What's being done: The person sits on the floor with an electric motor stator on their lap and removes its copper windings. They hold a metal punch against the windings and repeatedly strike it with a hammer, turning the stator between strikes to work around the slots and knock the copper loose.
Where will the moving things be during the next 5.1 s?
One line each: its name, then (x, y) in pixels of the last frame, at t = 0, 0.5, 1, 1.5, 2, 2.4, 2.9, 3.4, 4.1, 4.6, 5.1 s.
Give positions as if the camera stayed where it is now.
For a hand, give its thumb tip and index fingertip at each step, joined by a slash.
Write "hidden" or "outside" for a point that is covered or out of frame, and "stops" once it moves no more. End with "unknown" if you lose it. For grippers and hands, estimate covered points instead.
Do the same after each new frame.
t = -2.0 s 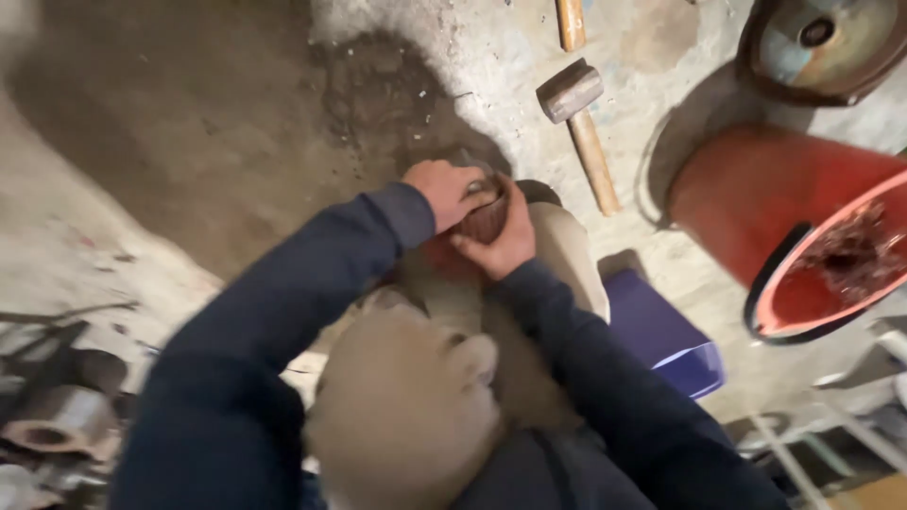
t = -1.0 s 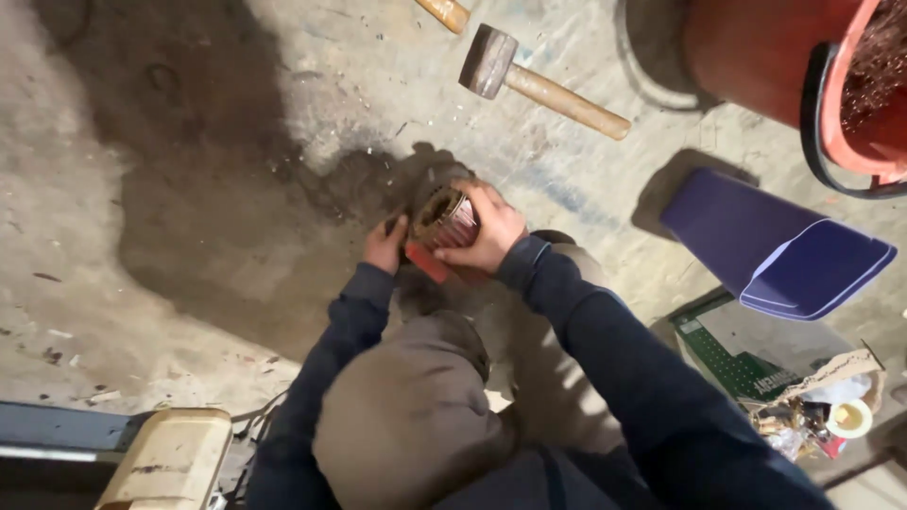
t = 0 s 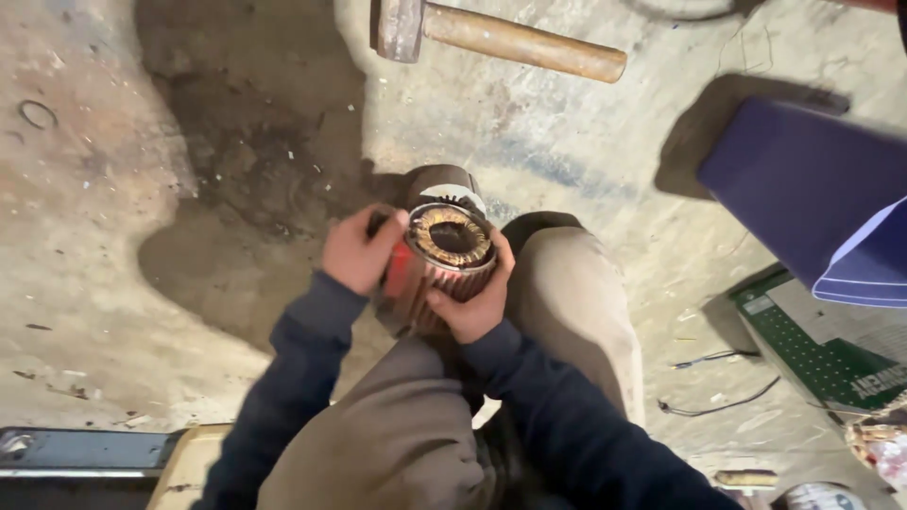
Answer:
red ribbed motor stator with copper windings: (442, 269) (430, 254) (419, 258) (412, 261) (415, 261) (421, 257) (423, 254) (420, 250) stops
metal punch: (377, 224) (364, 268) (345, 283) (343, 283) (345, 281) (350, 279) (355, 274) stops
left hand: (402, 218)/(399, 220) (410, 290)/(374, 231) (401, 306)/(360, 240) (395, 308)/(361, 244) (393, 309)/(360, 240) (398, 303)/(362, 236) stops
right hand: (429, 291)/(495, 230) (432, 300)/(481, 221) (420, 314)/(471, 218) (419, 318)/(468, 219) (418, 322)/(467, 221) (425, 323)/(489, 210) (431, 315)/(479, 208) (426, 311)/(473, 202) (422, 308)/(469, 201) stops

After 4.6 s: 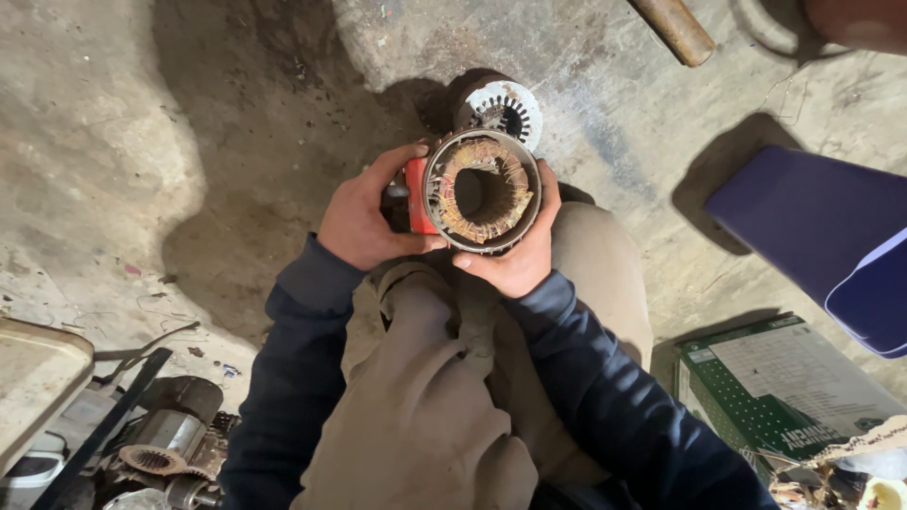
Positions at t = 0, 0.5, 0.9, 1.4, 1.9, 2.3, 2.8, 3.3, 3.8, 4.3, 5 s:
red ribbed motor stator with copper windings: (478, 194) (477, 192) (483, 190) (502, 176) (503, 173) (491, 173) (498, 189) (497, 172) (505, 185) stops
metal punch: (395, 194) (394, 193) (402, 190) (423, 175) (422, 172) (408, 177) (423, 176) (424, 141) (406, 55) (528, 66) (516, 78)
wooden-handled club hammer: (669, 25) (669, 25) (669, 25) (669, 25) (669, 25) (669, 25) (669, 25) (669, 25) (669, 25) (669, 25) outside
left hand: (444, 242)/(422, 148) (442, 243)/(419, 146) (451, 240)/(426, 145) (477, 224)/(450, 128) (474, 219)/(447, 126) (460, 225)/(432, 129) (475, 204)/(440, 143) (475, 168)/(436, 116) (426, 72)/(408, 38) (541, 80)/(536, 54) (528, 90)/(517, 72)
right hand: (462, 261)/(541, 162) (461, 261)/(540, 159) (466, 258)/(550, 160) (497, 240)/(566, 142) (497, 240)/(563, 137) (481, 245)/(556, 136) (504, 211)/(559, 140) (515, 168)/(566, 113) (547, 180)/(588, 114) (626, 11)/outside outside

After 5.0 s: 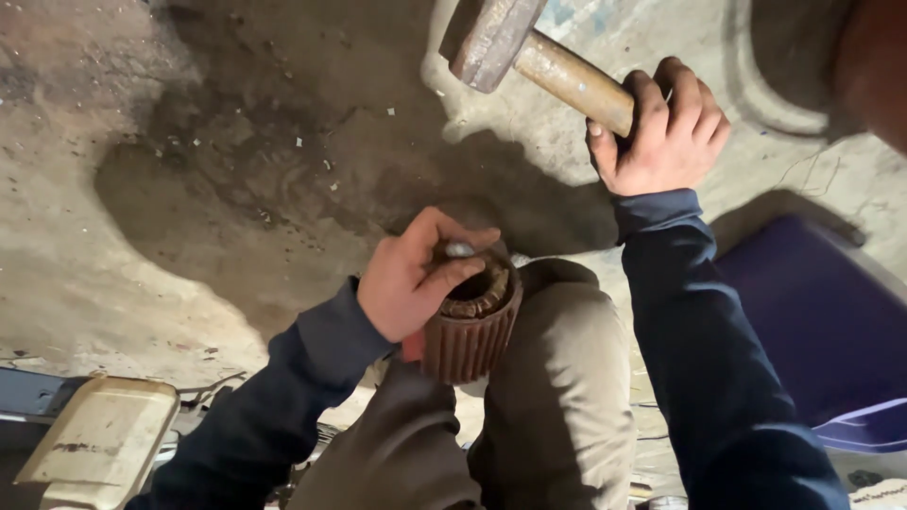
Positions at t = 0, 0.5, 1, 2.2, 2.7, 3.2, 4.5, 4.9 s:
metal punch: (458, 251) (460, 265) (471, 265) (482, 269) (477, 268) (474, 265) (476, 274) (472, 280)
wooden-handled club hammer: (556, 71) (553, 66) (552, 71) (615, 268) (613, 236) (614, 233) (604, 276) (600, 288)
left hand: (470, 262)/(458, 245) (474, 278)/(466, 256) (487, 279)/(465, 261) (497, 283)/(480, 266) (493, 283)/(476, 264) (489, 279)/(475, 261) (491, 287)/(478, 272) (491, 293)/(482, 274)
right hand: (599, 119)/(642, 70) (600, 116)/(645, 67) (595, 117)/(639, 74) (623, 320)/(619, 308) (615, 287)/(613, 296) (614, 283)/(617, 286) (605, 333)/(610, 325) (605, 347)/(617, 338)

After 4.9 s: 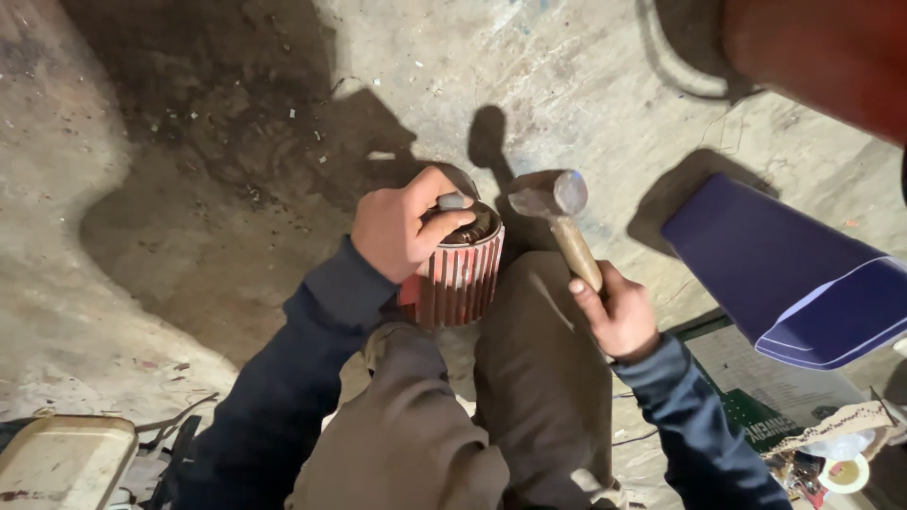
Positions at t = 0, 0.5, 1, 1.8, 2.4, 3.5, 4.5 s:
metal punch: (451, 203) (456, 214) (467, 222) (459, 227) (459, 219) (466, 224) (458, 212)
wooden-handled club hammer: (564, 229) (543, 257) (553, 244) (595, 204) (595, 211) (582, 242) (545, 270)
left hand: (469, 212)/(460, 198) (469, 225)/(449, 224) (488, 233)/(463, 226) (461, 238)/(470, 214) (463, 229)/(468, 213) (469, 233)/(468, 213) (469, 223)/(459, 214)
right hand: (575, 283)/(584, 278) (575, 314)/(588, 283) (583, 308)/(596, 301) (596, 246)/(600, 258) (591, 246)/(598, 253) (599, 291)/(608, 274) (563, 319)/(573, 308)

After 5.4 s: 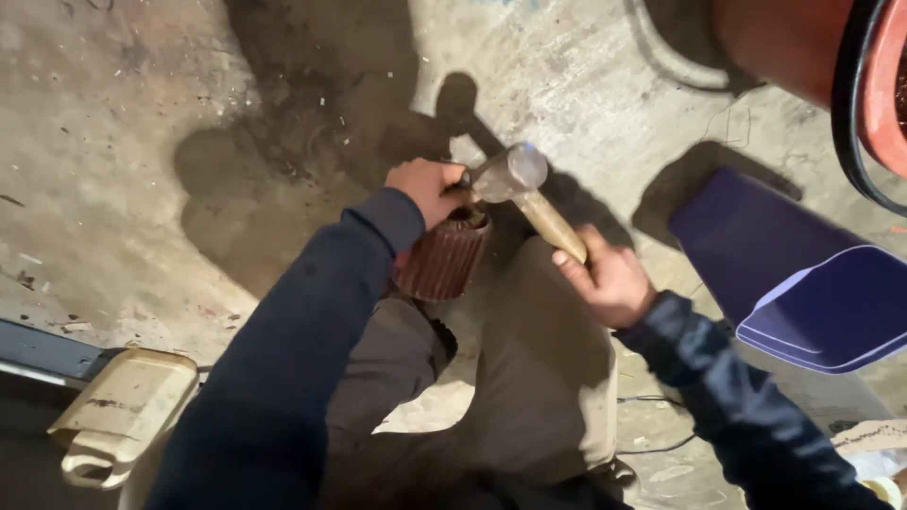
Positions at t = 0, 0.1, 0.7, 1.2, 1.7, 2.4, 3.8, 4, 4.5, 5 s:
metal punch: (462, 183) (472, 188) (472, 199) (463, 210) (360, 178) (364, 220) (380, 246) (381, 245) (375, 233) (384, 219)
wooden-handled club hammer: (533, 205) (584, 169) (540, 219) (586, 198) (576, 93) (586, 65) (561, 67) stops
left hand: (478, 199)/(464, 193) (481, 202)/(475, 189) (476, 214)/(468, 206) (469, 221)/(465, 206) (382, 188)/(376, 173) (387, 237)/(383, 206) (411, 261)/(388, 224) (414, 260)/(388, 221) (403, 242)/(402, 224) (411, 231)/(394, 204)
right hand: (567, 254)/(579, 240) (588, 246)/(594, 233) (567, 278)/(583, 265) (587, 258)/(598, 252) (583, 112)/(579, 129) (578, 51)/(618, 96) (431, 273)/(489, 203) (431, 268)/(490, 202) (417, 257)/(473, 196) (434, 251)/(487, 191)

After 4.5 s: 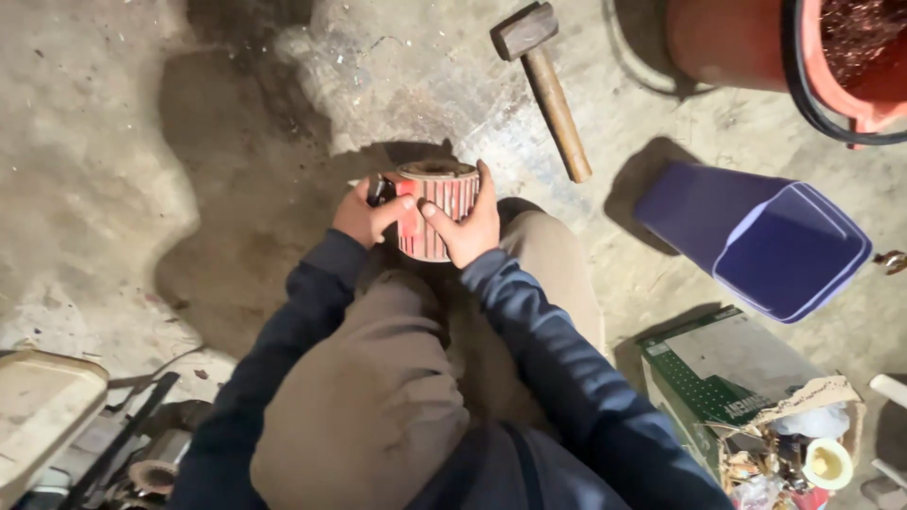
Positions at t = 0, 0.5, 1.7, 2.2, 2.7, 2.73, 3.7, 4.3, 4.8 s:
red ribbed motor stator with copper windings: (434, 211) (452, 210) (441, 213) (444, 216) (444, 190) stops
metal punch: (378, 190) (385, 184) (410, 130) (412, 134) (415, 127) (417, 130) (424, 138) (432, 139) (442, 137)
left hand: (408, 201)/(403, 188) (412, 197)/(394, 174) (417, 137)/(427, 127) (420, 139)/(426, 126) (422, 135)/(432, 125) (424, 139)/(434, 128) (423, 145)/(434, 127) (432, 145)/(441, 127) (442, 142)/(446, 124)
right hand: (428, 207)/(485, 161) (440, 208)/(494, 164) (432, 245)/(471, 179) (443, 245)/(471, 174) (438, 219)/(490, 168) (440, 215)/(488, 168) (442, 205)/(472, 163) (443, 208)/(472, 163) (459, 213)/(479, 157)

